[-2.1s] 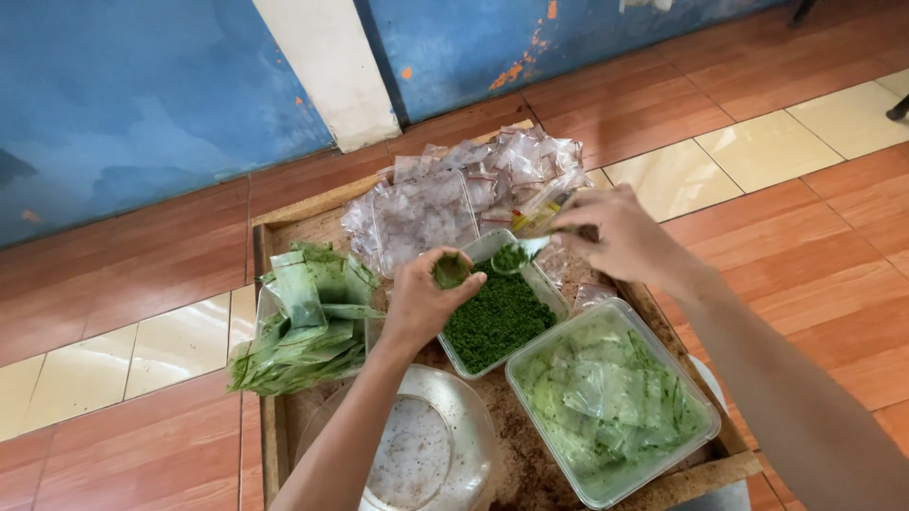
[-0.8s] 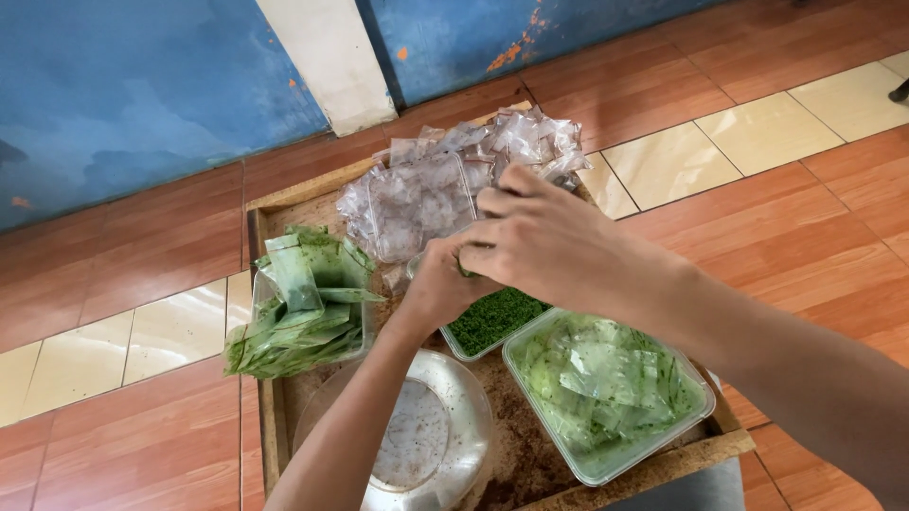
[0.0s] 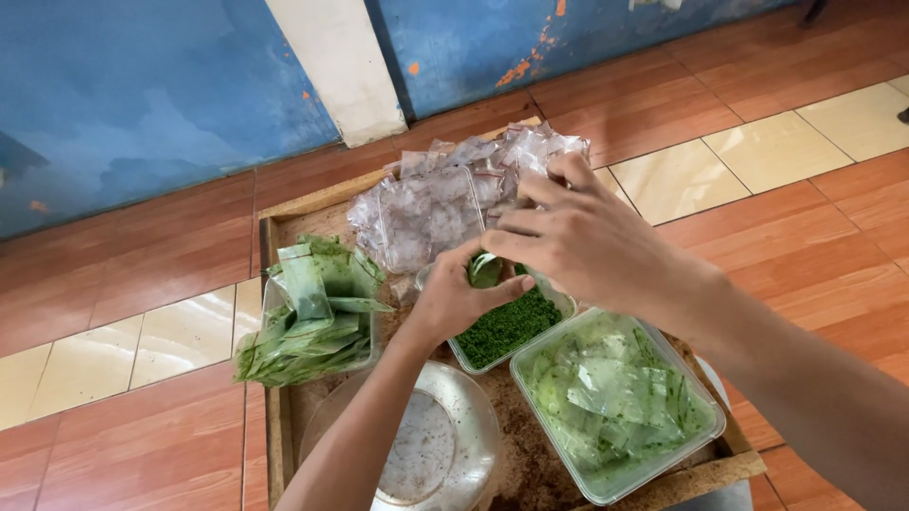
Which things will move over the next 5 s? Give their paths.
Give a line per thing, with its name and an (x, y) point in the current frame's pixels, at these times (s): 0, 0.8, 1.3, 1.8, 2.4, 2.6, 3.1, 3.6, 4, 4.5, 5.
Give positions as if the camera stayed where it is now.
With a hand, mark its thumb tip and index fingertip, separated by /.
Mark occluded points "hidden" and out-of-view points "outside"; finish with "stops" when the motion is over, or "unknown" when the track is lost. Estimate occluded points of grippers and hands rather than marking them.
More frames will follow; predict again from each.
small clear plastic spoon: (490, 258) (538, 279) (512, 303) (503, 317) (547, 261) (544, 256) (541, 260) (497, 278) (501, 307) (515, 285) (544, 236)
small green-stained plastic bag: (484, 273) (434, 269) (446, 250) (441, 238) stops
left hand: (529, 285)/(522, 255) (434, 232)/(435, 233) (483, 239)/(476, 229) (484, 237)/(468, 208) (484, 240)/(471, 225) (489, 244)/(475, 227) (487, 244)/(474, 227) (492, 244)/(478, 228) (490, 242)/(478, 227) (482, 241)/(471, 228) (474, 244)/(468, 238)
right hand: (510, 250)/(486, 244) (569, 266)/(545, 268) (520, 288)/(526, 298) (509, 306)/(508, 315) (565, 249)/(546, 251) (565, 248)/(550, 249) (558, 249)/(544, 253) (517, 270)/(508, 273) (504, 298)/(503, 304) (526, 279)/(513, 280) (572, 231)/(555, 224)

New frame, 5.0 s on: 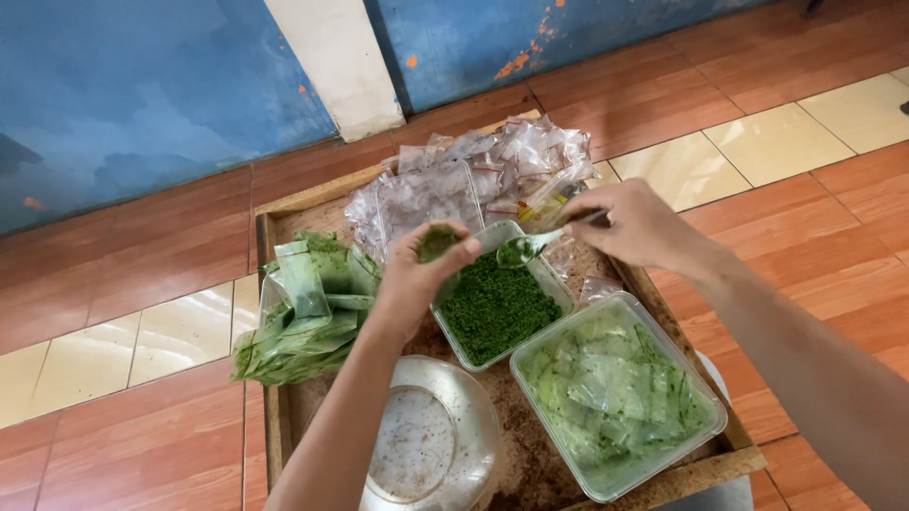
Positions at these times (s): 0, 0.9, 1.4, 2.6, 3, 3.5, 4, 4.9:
small clear plastic spoon: (545, 238) (502, 263) hidden (540, 284) (541, 282) (537, 301) (527, 278) (527, 278)
small green-stained plastic bag: (439, 248) (490, 271) (482, 276) (446, 262) (452, 264) (457, 260) (506, 250) (511, 323)
left hand: (474, 248)/(468, 241) (531, 279)/(528, 265) (529, 276)/(526, 250) (408, 221)/(422, 223) (462, 241)/(461, 231) (437, 207)/(462, 207) (540, 300)/(515, 263) (506, 373)/(490, 338)
right hand: (573, 233)/(556, 227) (527, 262)/(490, 246) (488, 263)/(463, 251) (558, 282)/(538, 269) (558, 278)/(541, 270) (514, 278)/(507, 262) (542, 288)/(539, 263) (536, 364)/(527, 349)

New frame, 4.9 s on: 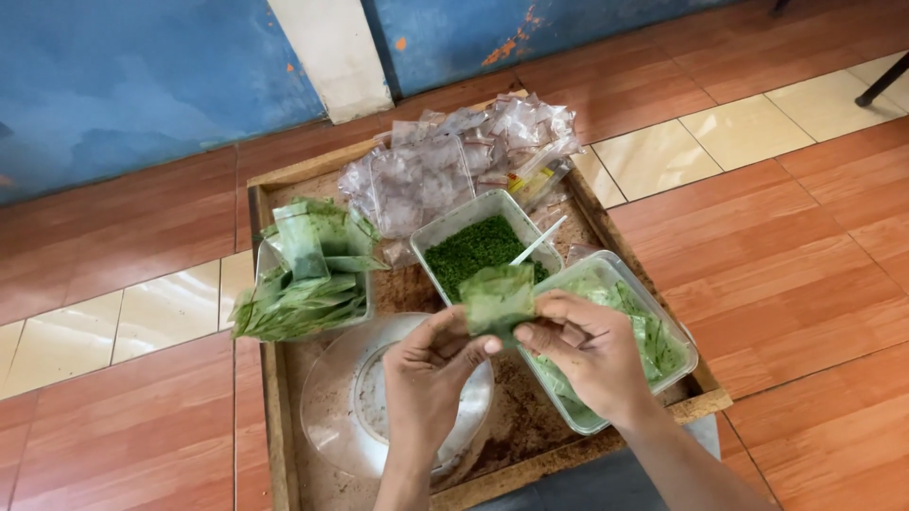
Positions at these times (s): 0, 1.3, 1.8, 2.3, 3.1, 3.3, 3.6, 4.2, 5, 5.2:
small green-stained plastic bag: (498, 301) (386, 335) (386, 335) (386, 335) (368, 342) (350, 307) (263, 244) hidden hidden hidden
left hand: (495, 347)/(479, 313) (363, 350)/(337, 323) (275, 403)/(259, 399) (292, 402)/(284, 400) (266, 415)/(241, 404) (268, 416)/(244, 405) (269, 418)/(243, 407) (245, 436)/(215, 425) (478, 184)/(465, 155) (459, 190)/(462, 162)
right hand: (524, 338)/(515, 324) (586, 328)/(586, 299) (549, 339)/(547, 313) (429, 320)/(434, 309) (377, 319)/(377, 310) (362, 290)/(359, 286) (285, 227)/(286, 232) (428, 275)/(430, 247) (487, 179)/(464, 182) (473, 196)/(460, 176)

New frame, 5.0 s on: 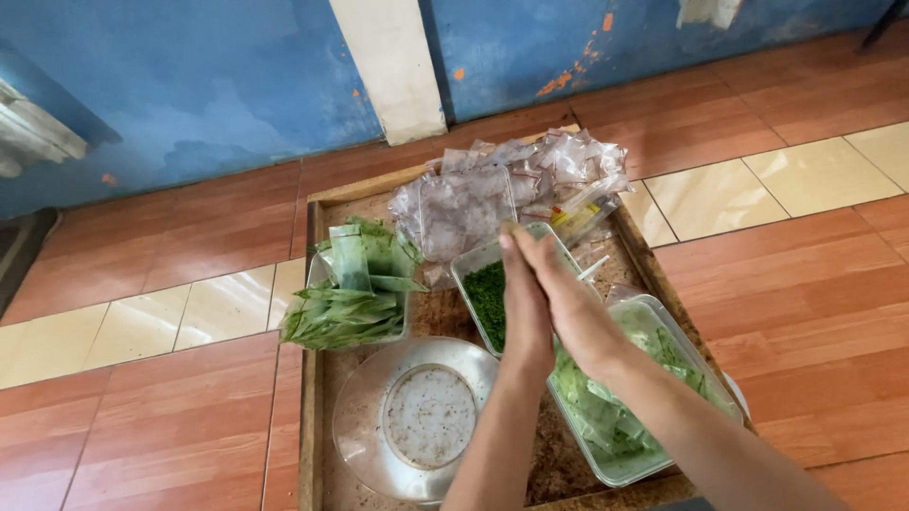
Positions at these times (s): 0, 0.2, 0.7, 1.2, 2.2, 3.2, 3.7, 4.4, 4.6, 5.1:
small green-stained plastic bag: hidden hidden hidden hidden hidden (654, 388) (643, 391) (628, 387) (624, 392) (622, 395)
left hand: (528, 238)/(518, 205) (510, 245)/(514, 212) (480, 244)/(516, 225) (548, 337)/(546, 291) (673, 416)/(653, 352) (678, 409)/(658, 356) (661, 410)/(638, 363) (649, 421)/(624, 351) (649, 421)/(630, 353) (637, 416)/(626, 365)
right hand: (538, 236)/(514, 228) (523, 245)/(510, 220) (531, 276)/(521, 233) (639, 385)/(643, 337) (648, 379)/(663, 341) (667, 393)/(661, 390) (662, 390)/(661, 388) (655, 418)/(649, 391) (641, 446)/(637, 407) (624, 450)/(630, 408)

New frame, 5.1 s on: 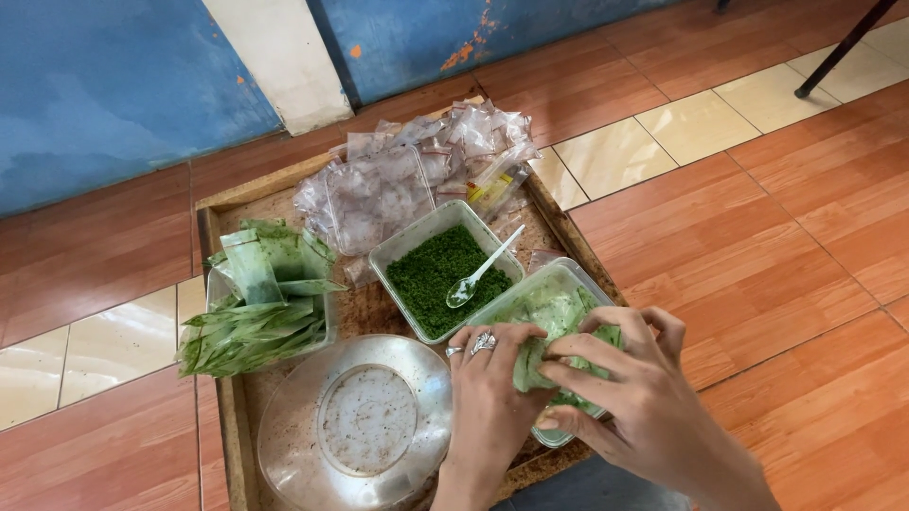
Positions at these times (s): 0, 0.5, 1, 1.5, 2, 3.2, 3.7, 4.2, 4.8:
small clear plastic spoon: (484, 267) (484, 267) (484, 267) (484, 267) (484, 267) (458, 244) (444, 270) (454, 281) (463, 301)
small green-stained plastic bag: (537, 363) (542, 357) (550, 350) (546, 349) (530, 345) (367, 288) (362, 286) (363, 288) (372, 283)
left hand: (557, 379)/(539, 333) (551, 372)/(538, 319) (539, 375)/(522, 317) (538, 356)/(545, 311) (551, 349)/(533, 318) (410, 275)/(401, 272) (405, 273)/(393, 268) (408, 280)/(391, 270) (415, 277)/(392, 247)
right hand: (540, 421)/(544, 376) (541, 417)/(530, 375) (634, 415)/(580, 370) (558, 444)/(535, 383) (537, 427)/(523, 373) (471, 244)/(481, 249) (444, 272)/(447, 271) (470, 276)/(468, 279) (470, 296)/(473, 300)

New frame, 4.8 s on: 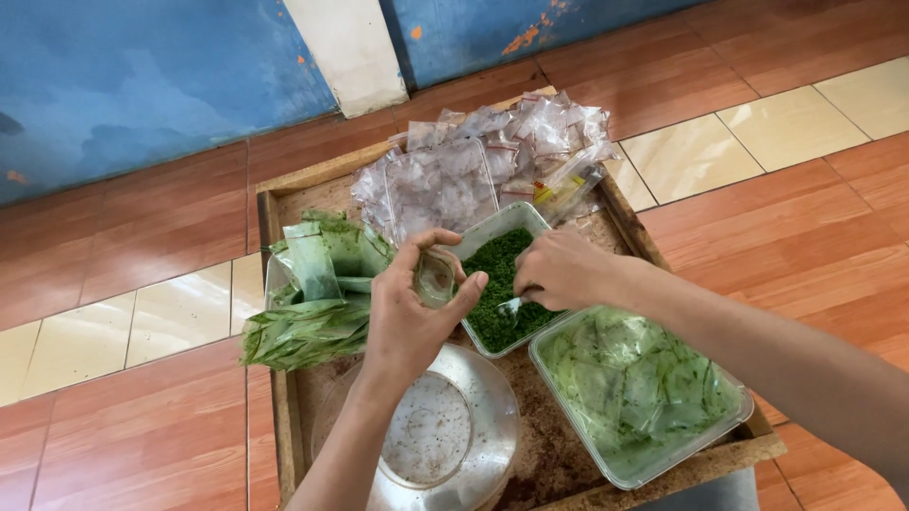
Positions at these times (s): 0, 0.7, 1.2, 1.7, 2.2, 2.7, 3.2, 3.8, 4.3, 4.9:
small clear plastic spoon: (517, 301) (515, 297) (515, 260) (506, 274) (520, 294) (524, 268) (526, 253) (511, 302) (514, 281) (518, 292)
left hand: (479, 277)/(457, 243) (483, 271)/(463, 252) (482, 275)/(457, 240) (487, 276)/(463, 258) (478, 286)/(459, 248) (490, 282)/(468, 262) (490, 278)/(464, 250) (493, 278)/(467, 245) (496, 274)/(472, 247) (495, 273)/(473, 250)
right hand: (524, 296)/(526, 300) (520, 294)/(522, 294) (523, 261)/(530, 257) (519, 273)/(521, 271) (531, 285)/(533, 287) (536, 265)/(538, 266) (539, 253)/(538, 254) (523, 296)/(525, 296) (533, 277)/(533, 282) (526, 288)/(530, 287)

